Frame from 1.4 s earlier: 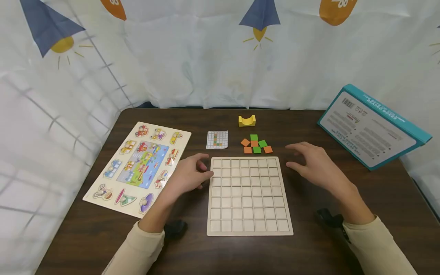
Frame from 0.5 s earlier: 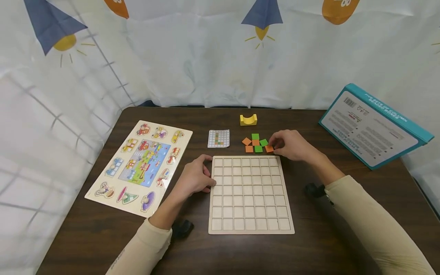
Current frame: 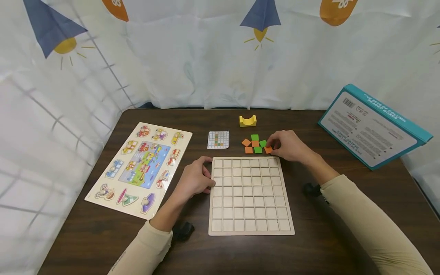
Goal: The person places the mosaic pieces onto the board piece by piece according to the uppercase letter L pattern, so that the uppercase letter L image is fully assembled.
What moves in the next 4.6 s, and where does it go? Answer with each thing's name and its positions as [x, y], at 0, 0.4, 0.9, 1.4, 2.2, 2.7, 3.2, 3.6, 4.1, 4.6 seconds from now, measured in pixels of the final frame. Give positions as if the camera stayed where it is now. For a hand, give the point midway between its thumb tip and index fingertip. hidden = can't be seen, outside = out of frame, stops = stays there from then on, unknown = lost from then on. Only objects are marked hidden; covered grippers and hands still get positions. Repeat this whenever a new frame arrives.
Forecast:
orange square mosaic tile: [269, 150] [268, 150] [270, 148] [267, 147] [250, 157] [243, 163] [239, 167] [237, 171] stops
right hand: [265, 150] [263, 150] [265, 149] [263, 147] [246, 158] [239, 164] [234, 169] [232, 172] stops

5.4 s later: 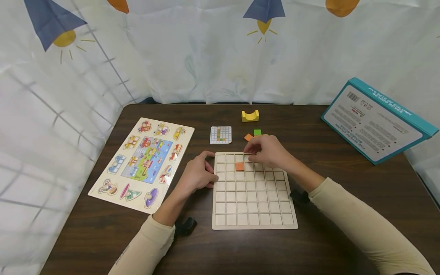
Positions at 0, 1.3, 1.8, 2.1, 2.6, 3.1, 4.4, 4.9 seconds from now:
green square mosaic tile: [266, 138] [266, 138] [266, 138] [266, 138] [267, 137] [267, 138] [257, 149] [250, 159]
right hand: [242, 157] [260, 138] [259, 138] [259, 139] [260, 138] [260, 138] [251, 150] [245, 160]

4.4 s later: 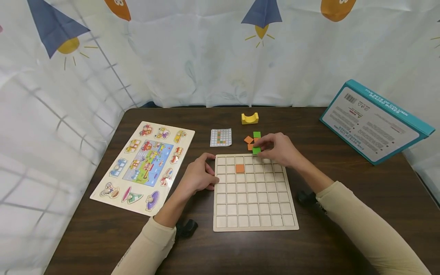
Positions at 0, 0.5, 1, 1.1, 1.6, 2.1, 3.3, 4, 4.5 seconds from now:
green square mosaic tile: [256, 150] [250, 161] [245, 171] [243, 173] [241, 177] stops
right hand: [251, 152] [245, 162] [239, 173] [237, 175] [236, 180] [235, 180] [237, 172] [247, 148] [246, 138]

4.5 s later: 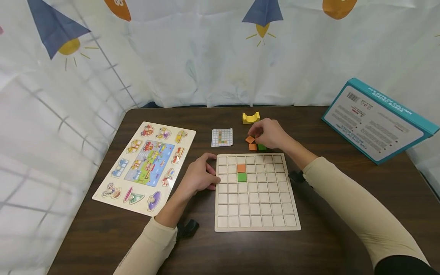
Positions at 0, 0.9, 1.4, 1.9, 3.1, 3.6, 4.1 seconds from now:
orange square mosaic tile: [250, 140] [249, 139] [249, 138] [250, 140] [252, 153] [251, 161] [248, 169]
right hand: [247, 138] [244, 140] [244, 138] [245, 140] [246, 155] [245, 164] [243, 173]

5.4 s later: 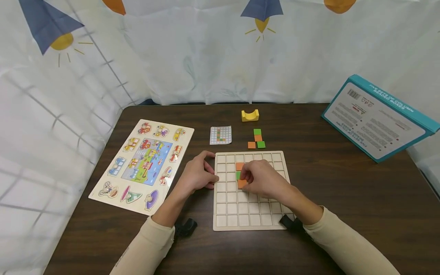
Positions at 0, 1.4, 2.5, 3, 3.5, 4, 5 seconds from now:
right hand: [236, 188] [237, 188] [245, 172] [257, 147] stops

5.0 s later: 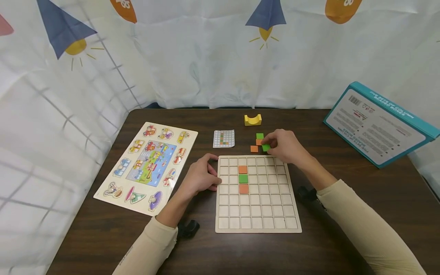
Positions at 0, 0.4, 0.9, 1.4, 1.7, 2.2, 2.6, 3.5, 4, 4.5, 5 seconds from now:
green square mosaic tile: [266, 147] [267, 151] [266, 157] [261, 165] [260, 168] [257, 177] [252, 184] [245, 197] stops
right hand: [260, 148] [261, 152] [259, 158] [256, 168] [254, 171] [249, 180] [245, 187] [239, 201] [240, 201] [239, 201] [240, 197]

